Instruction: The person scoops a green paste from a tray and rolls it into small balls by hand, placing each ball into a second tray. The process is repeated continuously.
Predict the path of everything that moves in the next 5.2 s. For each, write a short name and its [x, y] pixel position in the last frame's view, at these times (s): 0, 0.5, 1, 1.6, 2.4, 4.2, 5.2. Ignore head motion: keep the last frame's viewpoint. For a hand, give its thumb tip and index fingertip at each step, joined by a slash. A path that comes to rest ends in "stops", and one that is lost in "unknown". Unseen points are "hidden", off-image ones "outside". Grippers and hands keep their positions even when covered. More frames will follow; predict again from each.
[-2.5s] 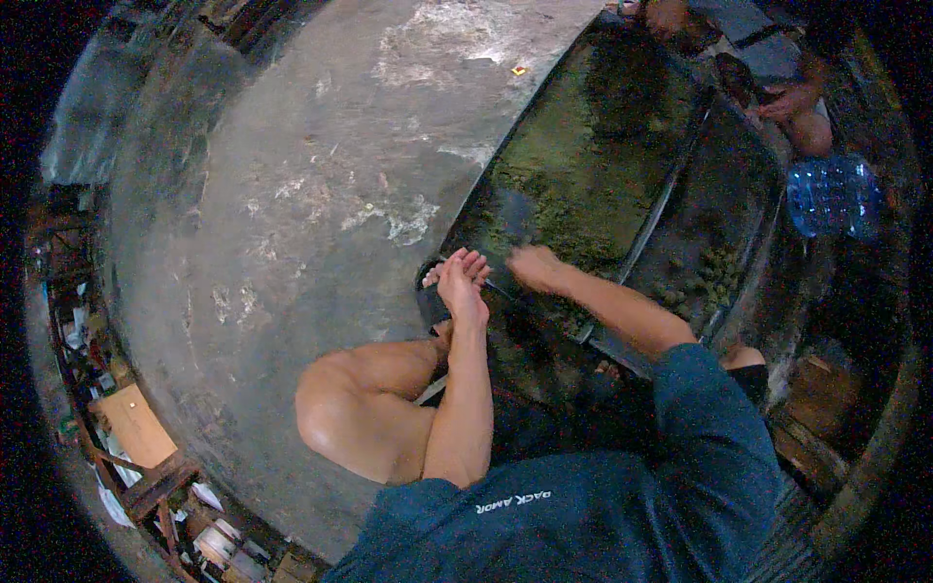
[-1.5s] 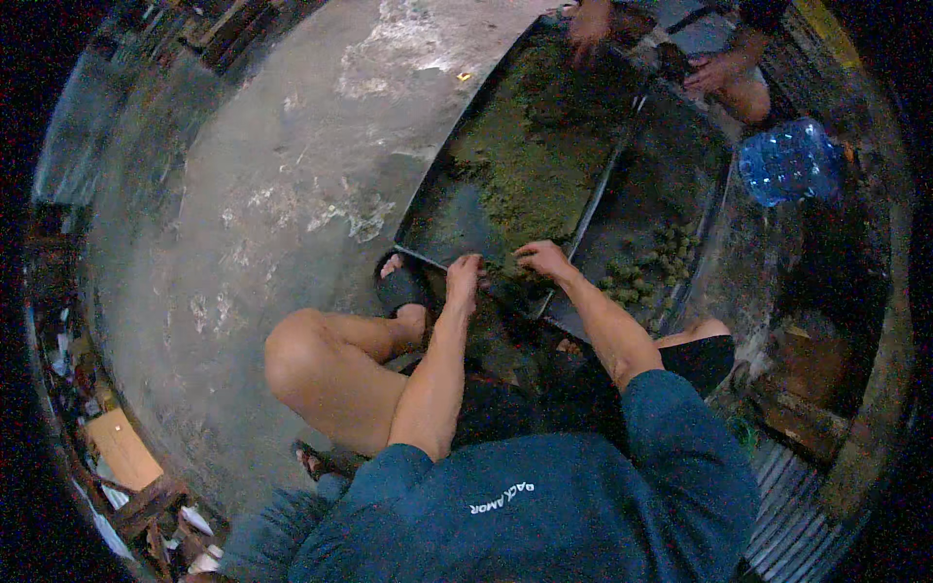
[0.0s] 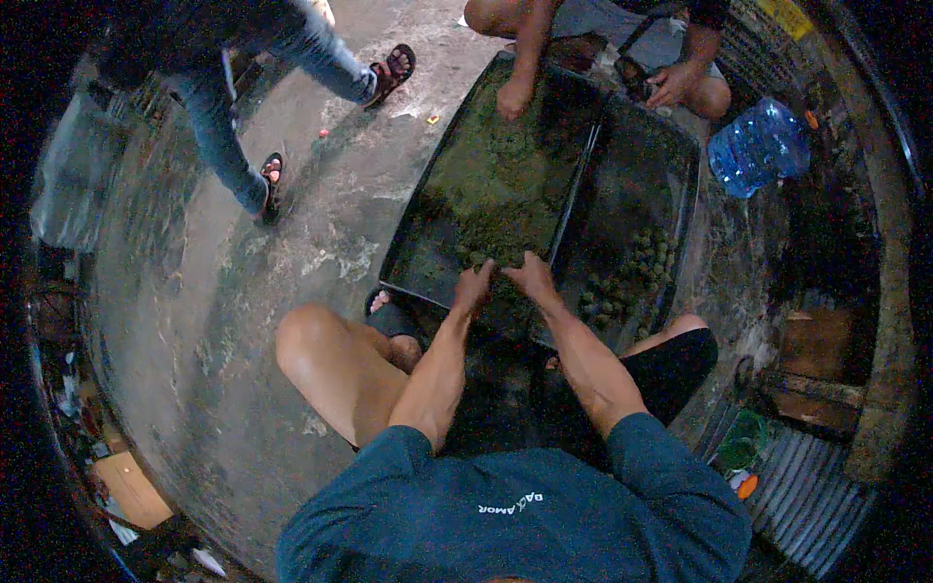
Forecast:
left hand: [493, 263]/[491, 273] [485, 264]/[487, 276] [490, 270]/[484, 271] [485, 256]/[485, 265] [478, 248]/[486, 254] [461, 246]/[479, 254] [455, 240]/[475, 253]
right hand: [503, 270]/[520, 258] [497, 263]/[511, 260] [505, 266]/[518, 266] [496, 263]/[504, 257] [502, 252]/[512, 251] [519, 235]/[512, 245] [507, 236]/[504, 251]

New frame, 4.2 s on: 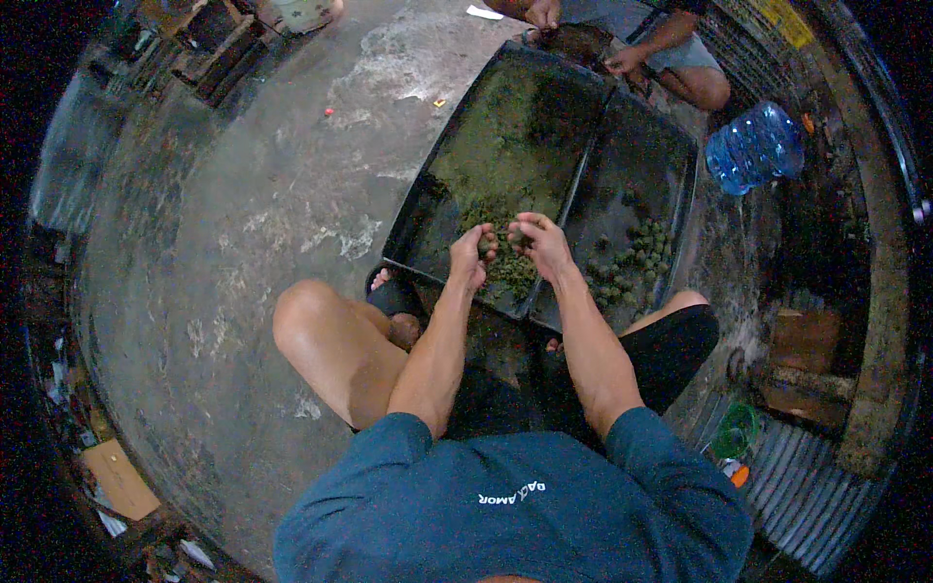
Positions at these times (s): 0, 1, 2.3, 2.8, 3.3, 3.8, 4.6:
left hand: [471, 221]/[489, 230] [466, 215]/[485, 229] [442, 246]/[452, 246] [489, 241]/[500, 252] [496, 225]/[494, 246] [499, 238]/[500, 245] [488, 231]/[488, 246]
right hand: [530, 213]/[523, 223] [518, 213]/[514, 228] [516, 287]/[519, 282] [506, 264]/[507, 249] [507, 250]/[513, 246] [509, 246]/[520, 243] [524, 222]/[528, 236]

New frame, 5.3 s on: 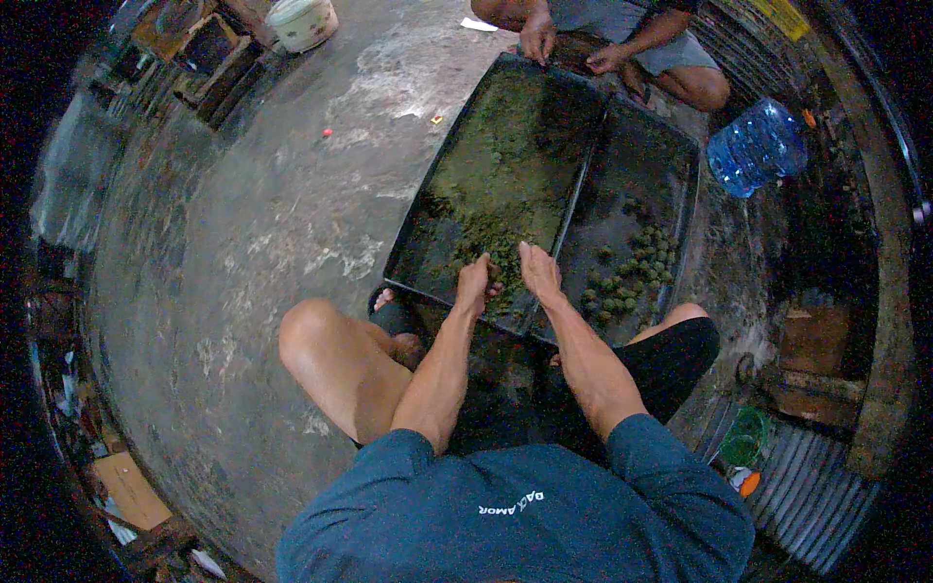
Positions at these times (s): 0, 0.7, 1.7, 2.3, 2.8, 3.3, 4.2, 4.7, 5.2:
green paste ball: hidden [506, 270] hidden [524, 263] [514, 266] [507, 265] hidden hidden hidden
left hand: [490, 255]/[496, 267] [485, 256]/[495, 267] [474, 257]/[485, 269] [472, 244]/[484, 257] [470, 243]/[485, 253] [465, 244]/[478, 256] [481, 276]/[488, 278] [445, 278]/[454, 279] [481, 268]/[495, 281]
right hand: [519, 247]/[527, 257] [507, 258]/[509, 256] [516, 269]/[526, 269] [522, 242]/[523, 241] [521, 233]/[516, 250] [508, 240]/[510, 256] [519, 274]/[520, 261] [512, 329]/[510, 326] [502, 293]/[499, 273]

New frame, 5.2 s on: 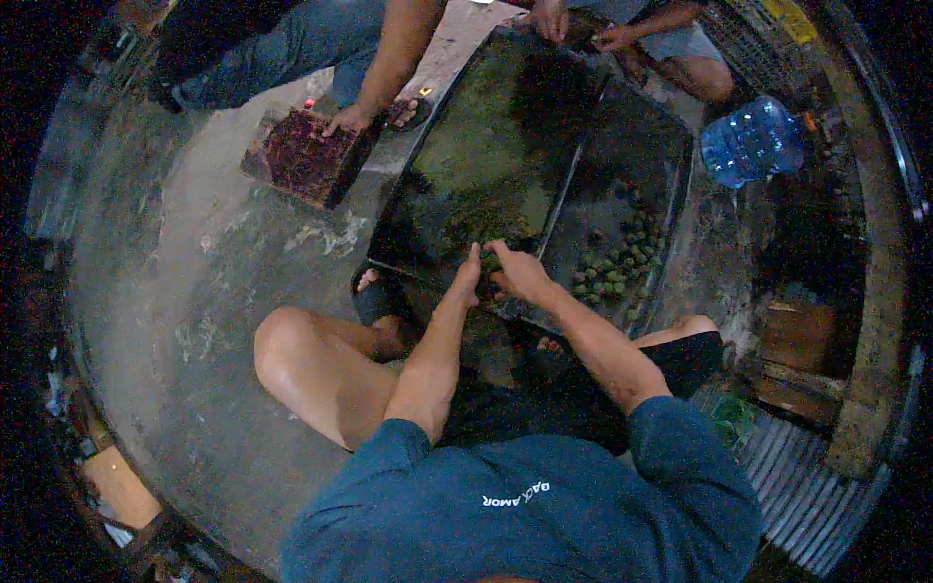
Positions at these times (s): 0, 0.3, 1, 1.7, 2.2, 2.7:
left hand: [476, 245]/[489, 258] [496, 230]/[497, 255] [498, 251]/[495, 261] [481, 247]/[475, 264] [478, 238]/[481, 252] [474, 233]/[482, 244]
right hand: [499, 273]/[497, 251] [502, 270]/[505, 258] [502, 261]/[511, 270] [503, 257]/[512, 271] [525, 236]/[518, 256] [531, 232]/[519, 244]

